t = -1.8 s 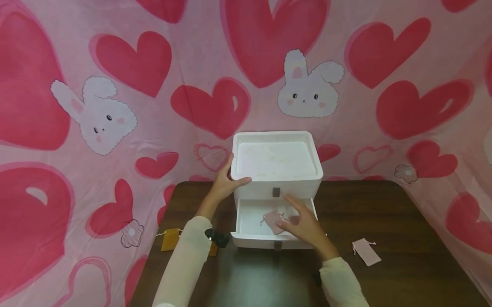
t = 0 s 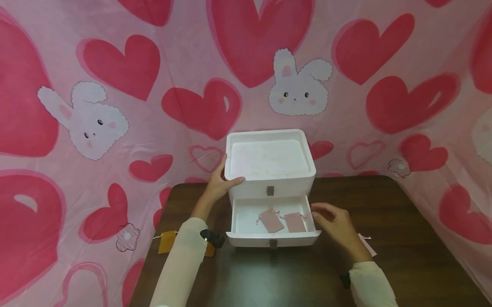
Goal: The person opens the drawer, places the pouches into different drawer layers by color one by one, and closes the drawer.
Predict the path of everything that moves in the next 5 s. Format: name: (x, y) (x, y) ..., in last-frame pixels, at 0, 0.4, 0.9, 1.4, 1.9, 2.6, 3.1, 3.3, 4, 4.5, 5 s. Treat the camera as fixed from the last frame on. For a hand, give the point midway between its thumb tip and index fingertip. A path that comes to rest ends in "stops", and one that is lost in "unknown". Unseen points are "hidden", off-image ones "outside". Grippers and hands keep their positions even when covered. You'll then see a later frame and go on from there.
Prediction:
pink drawstring pouch: (368, 246) (368, 246) (368, 246) (368, 246) (368, 246) (358, 245) (357, 242) stops
right hand: (313, 211) (326, 212) (340, 215) (364, 221) (376, 231) (365, 243) (360, 241) stops

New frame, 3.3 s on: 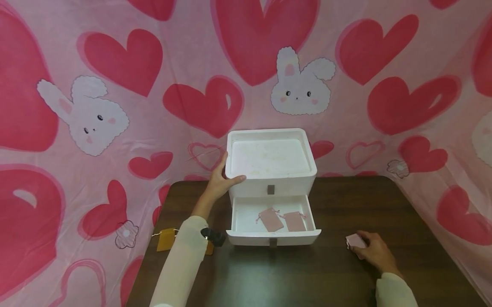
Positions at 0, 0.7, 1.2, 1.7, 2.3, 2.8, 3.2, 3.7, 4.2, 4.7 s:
pink drawstring pouch: (356, 241) (355, 241) (354, 243) (354, 239) (353, 222) (349, 209) (337, 203) (316, 200) (292, 199) (269, 201)
right hand: (358, 242) (358, 244) (358, 246) (359, 242) (358, 224) (353, 209) (341, 204) (319, 200) (295, 200) (272, 202)

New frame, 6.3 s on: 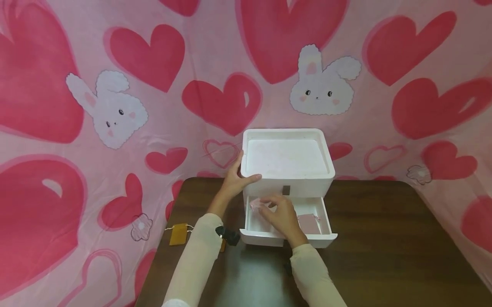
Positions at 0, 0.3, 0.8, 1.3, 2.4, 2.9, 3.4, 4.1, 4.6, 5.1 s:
pink drawstring pouch: (258, 204) (267, 221) stops
right hand: (260, 207) (262, 204) (266, 204) (272, 207) (286, 231) (289, 248) (286, 257) (282, 250) (281, 253) (283, 248)

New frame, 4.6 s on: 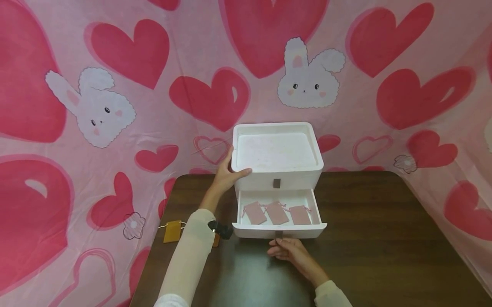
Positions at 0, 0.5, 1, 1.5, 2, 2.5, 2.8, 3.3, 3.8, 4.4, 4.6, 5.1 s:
white plastic drawer with brown tab: (278, 220) (278, 217) (277, 211) (276, 205) (276, 200) stops
right hand: (272, 246) (274, 240) (274, 229) (272, 219) (270, 209) (269, 202) (270, 203) (272, 206) (278, 206) (306, 175) (314, 162) (320, 154)

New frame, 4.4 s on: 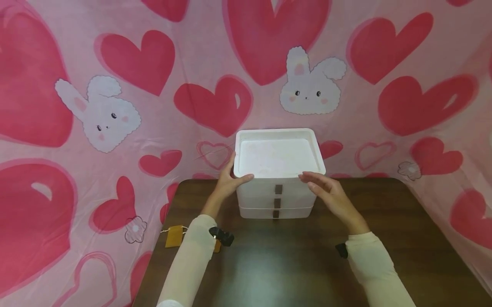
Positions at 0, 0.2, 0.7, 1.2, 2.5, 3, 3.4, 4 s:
left hand: (243, 163) (243, 163) (242, 164) (242, 164) (250, 183) (268, 215) (272, 226) (274, 226)
right hand: (307, 180) (316, 168) (322, 160) (318, 161) stops

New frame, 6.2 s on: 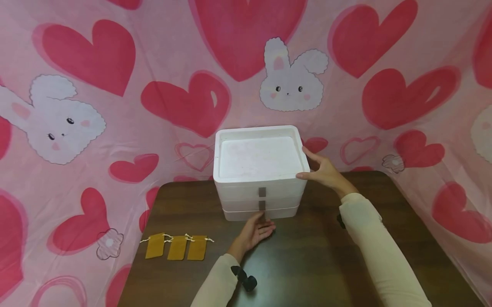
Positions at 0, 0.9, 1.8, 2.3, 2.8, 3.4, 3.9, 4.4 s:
white plastic drawer with brown tab: (261, 215) (262, 216) (262, 223) (263, 228) (263, 235) stops
left hand: (268, 218) (268, 219) (270, 233) (271, 242) (274, 255) (274, 260) (278, 269) (271, 258)

